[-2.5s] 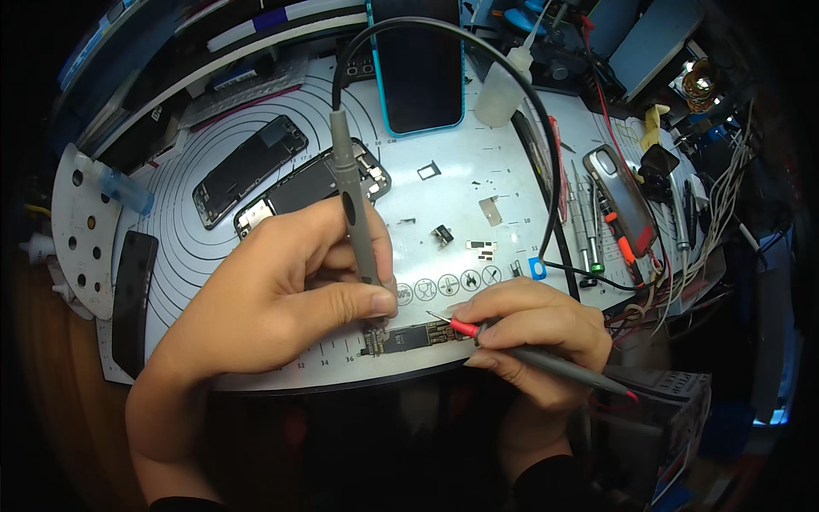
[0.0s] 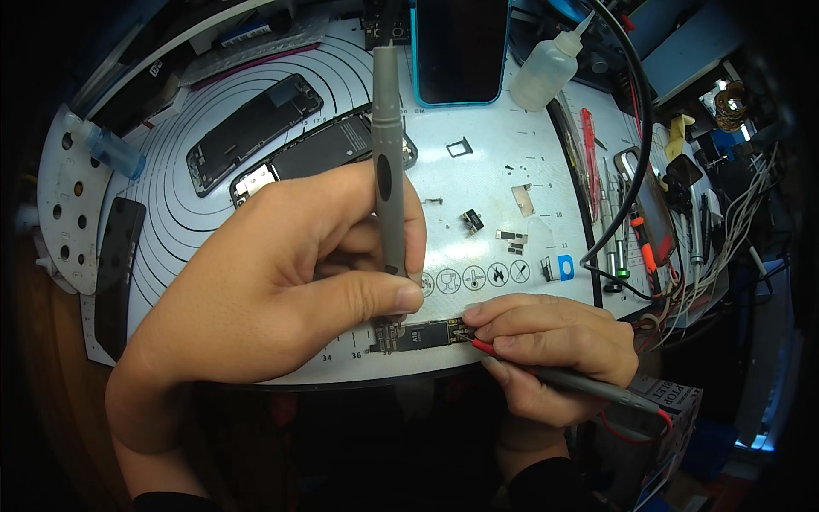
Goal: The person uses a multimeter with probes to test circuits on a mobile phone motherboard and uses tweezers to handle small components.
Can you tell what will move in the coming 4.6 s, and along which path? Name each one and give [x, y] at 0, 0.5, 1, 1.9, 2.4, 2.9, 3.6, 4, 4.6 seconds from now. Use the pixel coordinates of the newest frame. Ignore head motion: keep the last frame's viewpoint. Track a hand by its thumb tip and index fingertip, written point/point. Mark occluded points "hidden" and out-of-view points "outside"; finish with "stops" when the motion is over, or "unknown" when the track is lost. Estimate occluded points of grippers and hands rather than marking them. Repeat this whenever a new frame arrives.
gray multimeter probe with black lead: hidden [389, 188] [388, 188] [375, 190] [366, 192] [373, 192] [376, 187] [374, 190] [359, 202]
gray multimeter probe with red tip and lead: [561, 378] [561, 377] [561, 377] [585, 333] [571, 368] [556, 389] [556, 388] [554, 388] [552, 395]
right hand: [485, 358]/[502, 347] [485, 357]/[502, 347] [486, 356]/[499, 346] [529, 331]/[539, 288] [508, 363]/[524, 320] [494, 366]/[496, 352] [491, 362]/[496, 355] [487, 366]/[495, 357] [484, 361]/[489, 358]

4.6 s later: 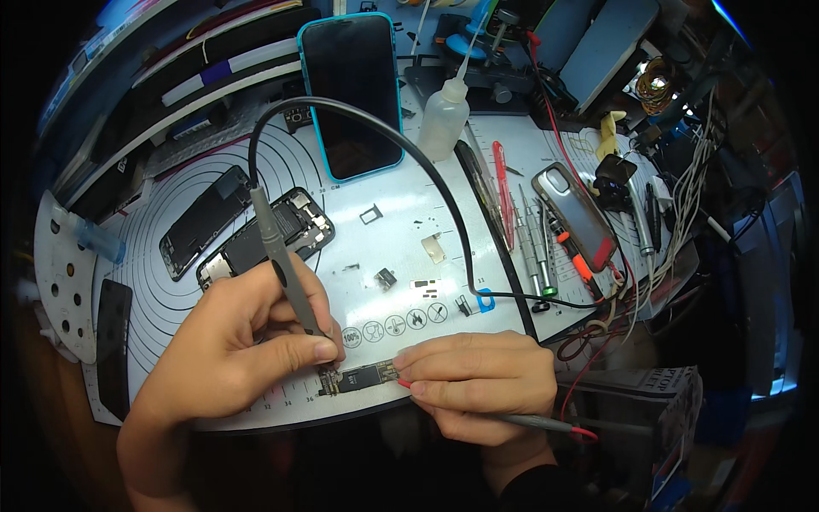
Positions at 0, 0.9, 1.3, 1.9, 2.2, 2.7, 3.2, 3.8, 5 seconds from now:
gray multimeter probe with black lead: [289, 279] [291, 275] [298, 274] [298, 271] [294, 280] [290, 278] [290, 278] [292, 271] [314, 282]
gray multimeter probe with red tip and lead: [489, 413] [491, 409] [489, 409] [489, 408] [490, 411] [490, 411] [489, 411] [496, 370] [512, 366]
phone motherboard: [367, 376] [367, 376] [367, 376] [367, 376] [367, 376] [367, 376] [367, 376] [367, 376] [389, 373]
left hand: [330, 350]/[313, 319] [333, 348]/[323, 323] [341, 347]/[323, 315] [338, 346]/[325, 316] [332, 350]/[326, 328] [333, 349]/[327, 329] [334, 348]/[326, 328] [338, 347]/[317, 315] [356, 407]/[360, 345]
right hand: [423, 392]/[418, 389] [426, 393]/[423, 387] [424, 388]/[424, 383] [422, 390]/[423, 382] [427, 390]/[419, 387] [421, 391]/[423, 389] [421, 389]/[424, 389] [434, 376]/[442, 344] [448, 381]/[455, 357]

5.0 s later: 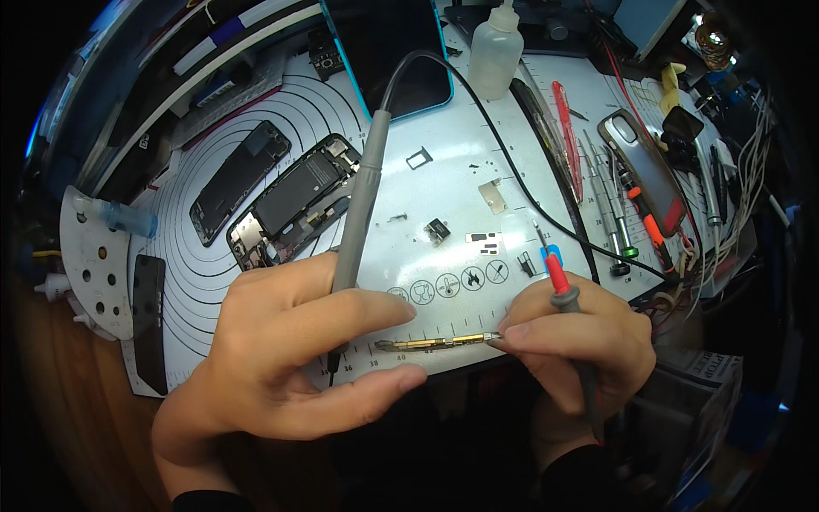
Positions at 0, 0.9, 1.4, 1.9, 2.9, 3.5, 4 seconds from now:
gray multimeter probe with black lead: [354, 237] [334, 238] [338, 242] [349, 249] [360, 241] stops
gray multimeter probe with red tip and lead: [578, 343] [603, 353] [597, 343] [598, 354] stops
phone motherboard: [439, 342] [440, 349] [439, 349] [441, 356] [441, 365] [439, 359] [436, 360]
left hand: [399, 379]/[407, 309] [407, 357]/[405, 324] [407, 363]/[403, 329] [407, 359]/[410, 344] [415, 380]/[410, 336] stops
right hand: [504, 353]/[516, 328] [483, 359]/[548, 329] [480, 355]/[539, 329] [479, 354]/[536, 337] [484, 371]/[541, 338] [480, 368]/[539, 333] [479, 371]/[537, 332]

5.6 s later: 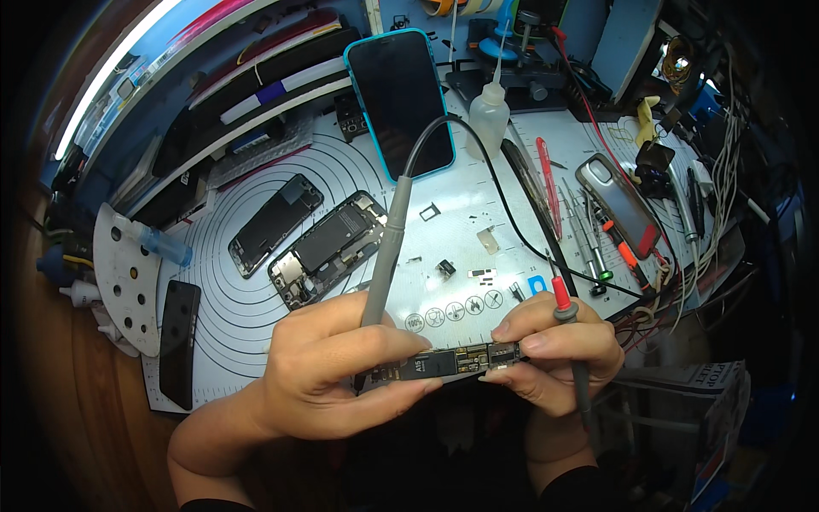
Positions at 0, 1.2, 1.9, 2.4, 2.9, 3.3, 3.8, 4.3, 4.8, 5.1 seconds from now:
gray multimeter probe with black lead: [381, 275] [386, 280] [392, 282] [393, 284] [397, 286] [395, 282] [382, 257] [359, 253] [371, 253] [381, 253]
gray multimeter probe with red tip and lead: [576, 351] [576, 350] [574, 351] [575, 351] [574, 352] [574, 353] [551, 359] [562, 353] [542, 376] [552, 390]
left hand: [426, 384]/[423, 344] [428, 389]/[423, 348] [427, 391]/[424, 352] [426, 393]/[423, 354] [428, 396]/[425, 358] [422, 392]/[419, 355] [380, 349]/[414, 322] [396, 324]/[406, 286] [404, 353]/[423, 314] [416, 347]/[429, 322]

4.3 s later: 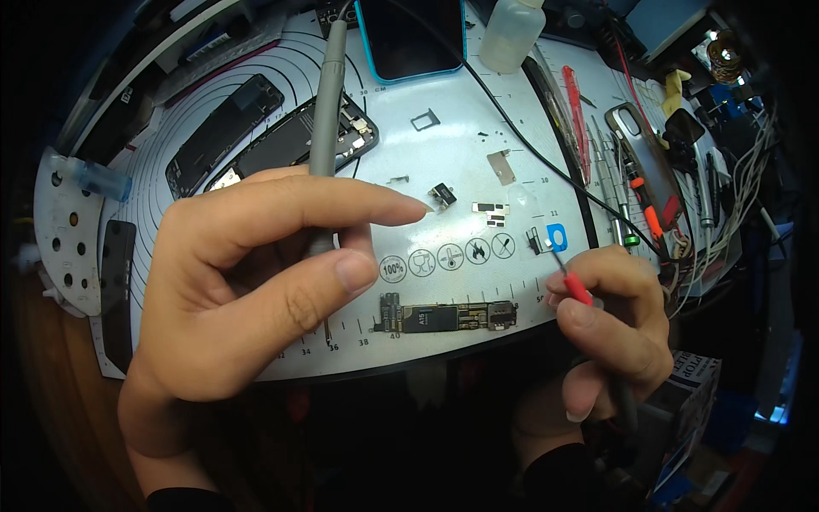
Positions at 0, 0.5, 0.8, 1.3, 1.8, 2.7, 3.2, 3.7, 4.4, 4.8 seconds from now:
gray multimeter probe with black lead: [322, 160] [343, 165] [359, 166] [352, 170] [347, 170] [337, 188] [336, 185] [338, 185] [335, 184] [331, 184]
gray multimeter probe with red tip and lead: [604, 340] [565, 362] [576, 382] [572, 388] [571, 387] [564, 385] stops
left hand: [375, 279]/[391, 217] [382, 317]/[412, 261] [399, 307]/[421, 272] [399, 301]/[415, 274] [396, 303]/[411, 282] [384, 294]/[405, 278] stops
right hand: [536, 384]/[535, 328] [500, 357]/[508, 332] [504, 373]/[516, 352] [511, 359]/[508, 351] [507, 365]/[507, 347] [499, 360]/[501, 353] [498, 357]/[507, 355] [498, 357]/[507, 355] [500, 357]/[506, 353] [496, 362]/[496, 353]

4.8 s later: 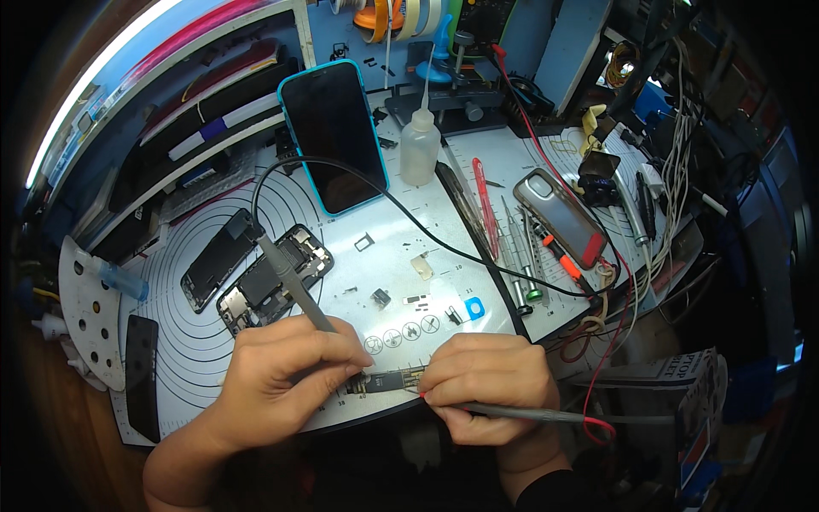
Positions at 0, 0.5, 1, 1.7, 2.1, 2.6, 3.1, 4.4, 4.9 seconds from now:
gray multimeter probe with black lead: [302, 298] [317, 324] [317, 322] [317, 320] [311, 305] [312, 285] [332, 298] [354, 310] [339, 298]
gray multimeter probe with red tip and lead: [499, 411] [491, 406] [489, 408] [488, 407] [488, 408] [626, 340] hidden hidden hidden
left hand: [350, 370]/[360, 358] [368, 386]/[380, 377] [372, 389]/[382, 381] [361, 387]/[382, 376] [356, 377]/[373, 367] [334, 346]/[354, 336] [329, 341]/[355, 336] [343, 352]/[364, 341] [333, 343]/[358, 331]
right hand: [441, 406]/[433, 398] [427, 406]/[421, 391] [423, 407]/[418, 394] [422, 405]/[417, 393] [422, 410]/[418, 394] [586, 260]/[566, 224] [516, 74]/[477, 11] [489, 66]/[468, 9] [499, 68]/[467, 6]

